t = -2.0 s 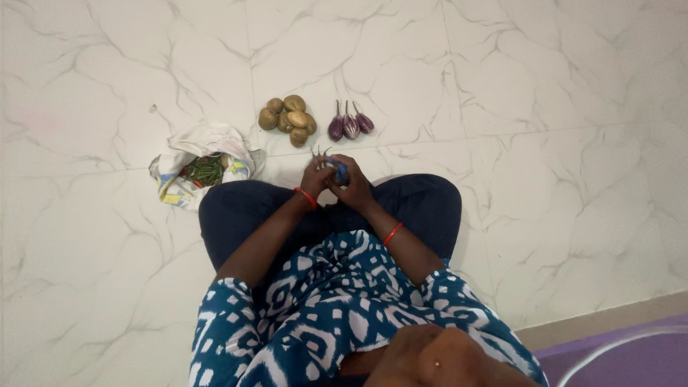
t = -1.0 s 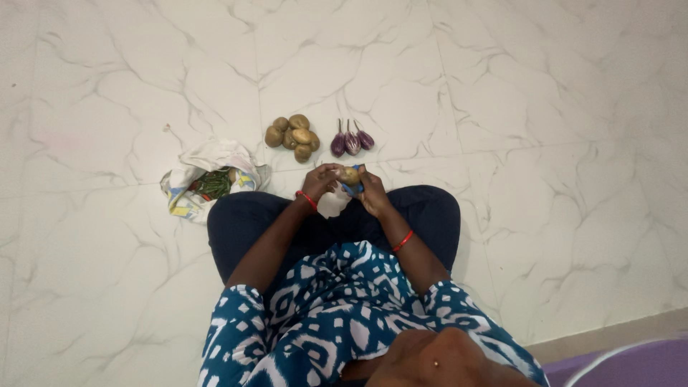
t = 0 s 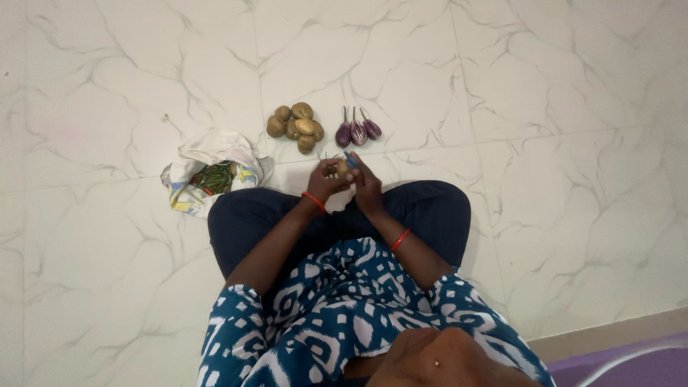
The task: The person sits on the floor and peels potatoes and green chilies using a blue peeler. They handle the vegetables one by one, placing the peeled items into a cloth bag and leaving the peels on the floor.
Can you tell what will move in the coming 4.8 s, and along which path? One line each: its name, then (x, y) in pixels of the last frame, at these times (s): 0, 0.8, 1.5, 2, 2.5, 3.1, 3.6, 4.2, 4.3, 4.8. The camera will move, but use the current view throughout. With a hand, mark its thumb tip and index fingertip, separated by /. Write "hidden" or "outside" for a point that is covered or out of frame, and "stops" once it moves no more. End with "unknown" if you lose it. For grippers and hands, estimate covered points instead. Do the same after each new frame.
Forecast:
blue scrubbing cloth (peeler): (350, 163) (351, 170) (365, 164) (351, 165) (342, 170) (354, 165) (347, 182) (350, 158) (346, 161) (340, 171)
left hand: (348, 178)/(340, 162) (342, 172)/(345, 167) (342, 163)/(345, 163) (337, 162)/(336, 160) (336, 161)/(341, 162) (327, 156)/(336, 157) (333, 161)/(335, 164) stops
right hand: (355, 168)/(354, 155) (340, 182)/(349, 158) (361, 161)/(356, 155) (341, 176)/(352, 153) (334, 182)/(339, 156) (338, 178)/(343, 153) (355, 163)/(344, 160) (351, 162)/(351, 149) (342, 167)/(346, 150) (328, 182)/(334, 156)

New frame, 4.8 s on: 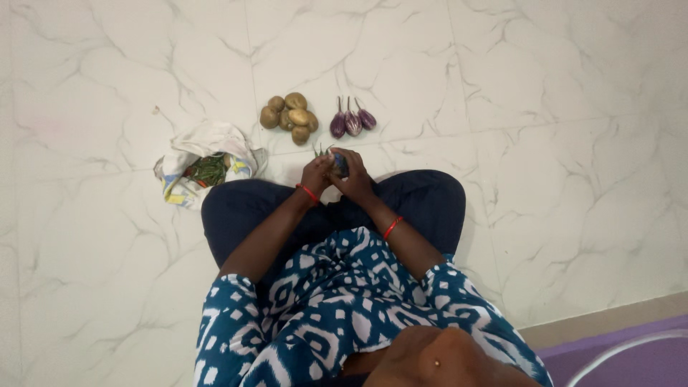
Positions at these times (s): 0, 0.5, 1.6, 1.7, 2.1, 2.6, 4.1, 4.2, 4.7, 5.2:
brown potato: (333, 164) (344, 156) (327, 151) (333, 151) (333, 148) (333, 148) (339, 162) (341, 161) (339, 162) (335, 157)
blue scrubbing cloth (peeler): (341, 164) (359, 151) (332, 162) (341, 156) (346, 158) (358, 151) (345, 158) stops
left hand: (330, 157)/(335, 157) (328, 153)/(339, 153) (322, 149)/(325, 138) (325, 150)/(331, 141) (320, 150)/(326, 141) (326, 152)/(326, 140) (333, 164)/(331, 150) stops
right hand: (329, 175)/(335, 150) (358, 154)/(350, 142) (325, 177)/(328, 151) (331, 169)/(342, 140) (330, 173)/(348, 143) (356, 153)/(367, 137) (349, 165)/(338, 149) (345, 160)/(339, 145) (338, 165)/(338, 144) (337, 168)/(340, 139)

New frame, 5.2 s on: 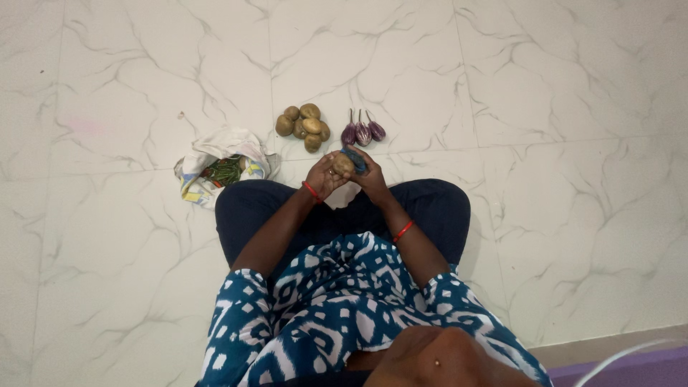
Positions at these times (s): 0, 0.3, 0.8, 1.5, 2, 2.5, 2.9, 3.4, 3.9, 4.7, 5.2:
brown potato: (342, 164) (349, 161) (348, 164) (347, 163) (342, 157) (346, 167) (340, 155) (352, 168) (340, 156) (345, 164) (283, 106)
left hand: (332, 157)/(339, 153) (338, 158)/(342, 155) (354, 174)/(347, 155) (348, 167)/(351, 164) (339, 162)/(338, 149) (346, 172)/(346, 153) (335, 160)/(335, 144) (347, 174)/(349, 157) (335, 163)/(333, 147) (346, 166)/(345, 155) (293, 115)/(279, 97)
right hand: (344, 174)/(348, 146) (363, 158)/(361, 149) (359, 162)/(355, 147) (356, 162)/(353, 149) (352, 169)/(355, 149) (344, 171)/(345, 154) (351, 166)/(354, 146) (351, 169)/(351, 154) (348, 172)/(353, 151) (339, 176)/(352, 147) (351, 168)/(352, 155)

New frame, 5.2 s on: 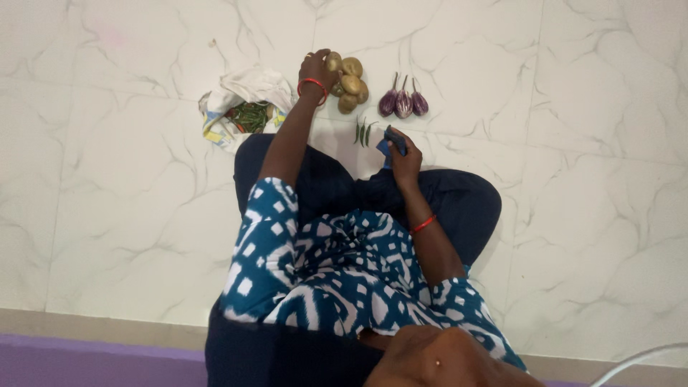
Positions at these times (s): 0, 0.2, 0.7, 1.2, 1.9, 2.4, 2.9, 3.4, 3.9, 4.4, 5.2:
brown potato: (331, 62) (335, 62) (338, 67) (362, 74) stops
blue scrubbing cloth (peeler): (390, 146) (392, 147) (392, 149) (405, 146) (406, 154) (405, 152) (404, 150) (405, 151) (402, 150) stops
green chili: hidden hidden hidden hidden hidden hidden hidden hidden hidden (341, 96) (388, 138)
left hand: (339, 74)/(328, 52) (337, 73)/(336, 54) (344, 79)/(346, 61) (327, 168)/(333, 150) (307, 172)/(311, 157) (292, 157)/(294, 144) (274, 130)/(272, 120) (276, 129)/(268, 113) (276, 118)/(270, 111) (341, 96)/(346, 84) (392, 142)/(389, 134)
right hand: (389, 142)/(393, 129) (390, 145)/(393, 132) (387, 147)/(391, 134) (402, 143)/(405, 132) (403, 148)/(405, 137) (404, 145)/(405, 139) (403, 143)/(403, 141) (403, 143)/(403, 142) (400, 143)/(400, 141) (401, 149)/(403, 134) (399, 140)/(394, 142)

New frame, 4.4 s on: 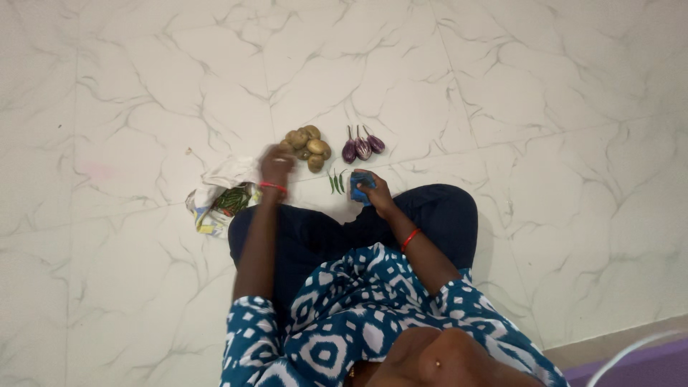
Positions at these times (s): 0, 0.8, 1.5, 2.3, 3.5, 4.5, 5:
blue scrubbing cloth (peeler): (361, 186) (356, 186) (352, 185) (362, 182) (352, 190) (345, 180) (348, 176)
green chili: (288, 157) (341, 180) (340, 175) (347, 188) (336, 181) stops
left hand: (288, 157)/(289, 146) (345, 183)/(341, 176) (342, 174)/(340, 171) (340, 180)/(339, 181) (330, 171)/(332, 169) (336, 179)/(340, 174) (337, 180)/(342, 171)
right hand: (357, 186)/(355, 172) (351, 178)/(349, 181) (345, 180)/(342, 177) (364, 169)/(358, 171) (349, 176)/(347, 182) (354, 189)/(334, 174) (356, 185)/(337, 168)

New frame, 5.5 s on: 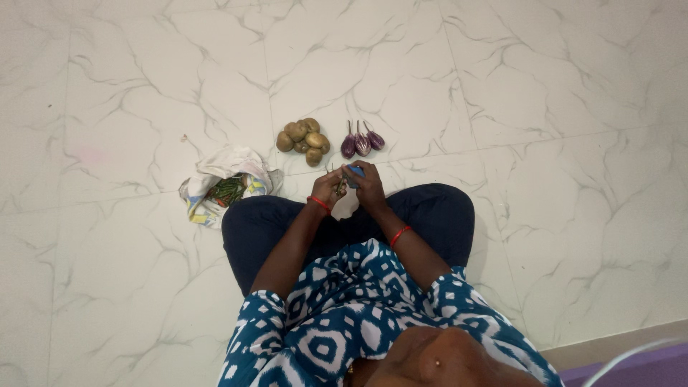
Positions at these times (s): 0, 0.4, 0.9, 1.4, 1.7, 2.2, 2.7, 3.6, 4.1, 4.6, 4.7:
blue scrubbing cloth (peeler): (354, 174) (355, 172) (371, 167) (357, 179) (359, 178) (359, 177) (358, 178) (365, 170) (353, 179) (365, 174) (366, 175)
right hand: (359, 183)/(343, 166) (362, 182)/(344, 164) (366, 170)/(368, 155) (348, 181)/(345, 175) (347, 179)/(347, 186) (352, 174)/(350, 167) (351, 178)/(348, 173) (364, 165)/(362, 158) (348, 183)/(345, 172) (354, 174)/(354, 176) (351, 174)/(357, 179)

